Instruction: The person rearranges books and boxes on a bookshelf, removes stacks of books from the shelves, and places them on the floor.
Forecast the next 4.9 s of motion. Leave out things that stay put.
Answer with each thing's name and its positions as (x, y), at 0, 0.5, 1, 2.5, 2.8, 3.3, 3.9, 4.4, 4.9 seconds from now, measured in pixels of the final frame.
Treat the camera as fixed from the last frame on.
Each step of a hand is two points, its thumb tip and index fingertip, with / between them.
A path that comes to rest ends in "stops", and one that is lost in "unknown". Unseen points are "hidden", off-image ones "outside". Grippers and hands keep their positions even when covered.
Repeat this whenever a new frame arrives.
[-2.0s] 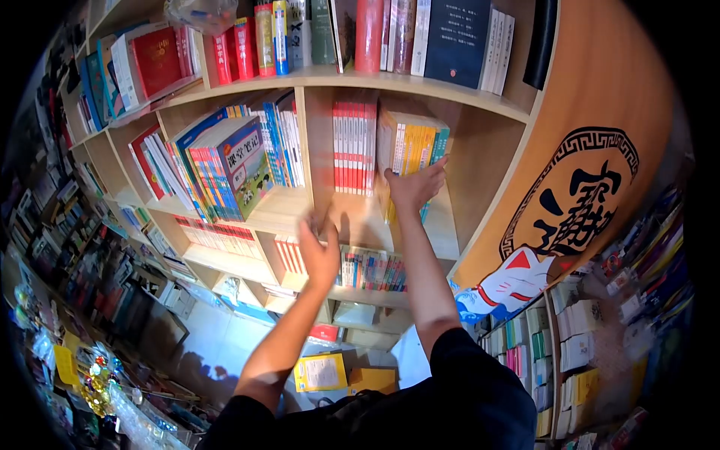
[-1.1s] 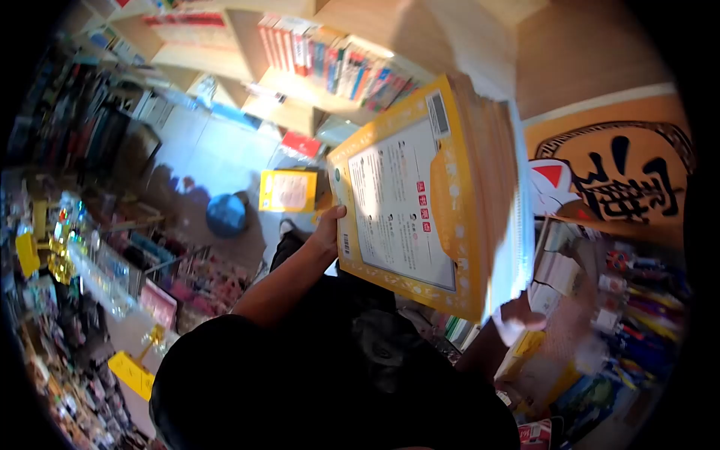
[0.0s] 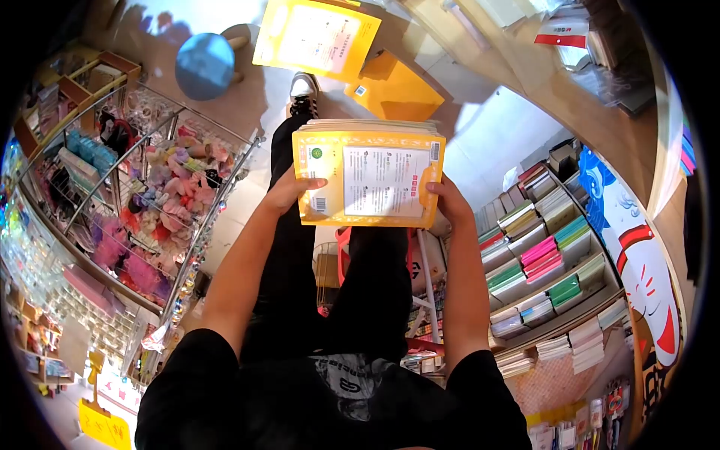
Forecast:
stack of yellow-covered books: (368, 174) (377, 162) (391, 117) (393, 88) (411, 95) stops
left hand: (325, 183)/(326, 160) (339, 184)/(341, 162) (369, 159)/(369, 144) (382, 133)/(378, 124) (378, 178)/(359, 169) unknown
right hand: (427, 186)/(420, 166) (436, 170)/(429, 149) (445, 120)/(433, 101) (427, 82)/(428, 72) (437, 121)/(453, 117) (436, 231)/(438, 193) unknown

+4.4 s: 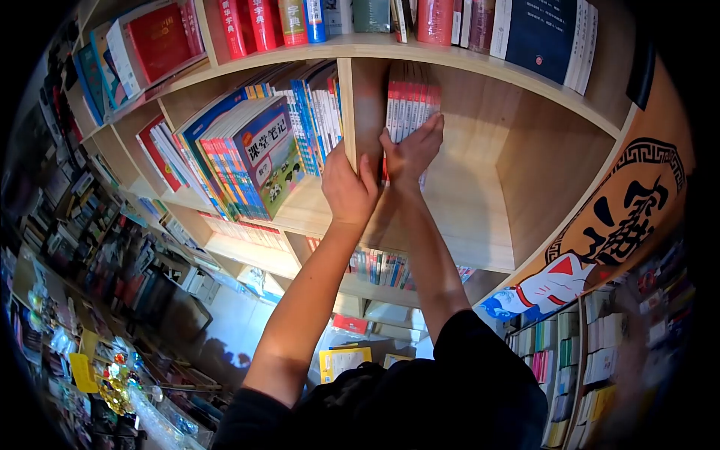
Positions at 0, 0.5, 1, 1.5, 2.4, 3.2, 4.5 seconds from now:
stack of white books with red spines: (411, 121) (414, 125) (423, 135) (440, 219) (412, 408) (414, 389) (401, 379)
left hand: (364, 158)/(349, 140) (367, 156)/(350, 139) (352, 192)/(329, 179) (386, 278)/(413, 260) (378, 430)/(379, 426) (409, 409)/(400, 408) (400, 398)/(393, 397)
right hand: (385, 130)/(437, 112) (385, 131)/(444, 114) (403, 154)/(470, 137) (438, 308)/(537, 264) (443, 386)/(442, 377) (419, 365)/(416, 366) (408, 361)/(405, 360)

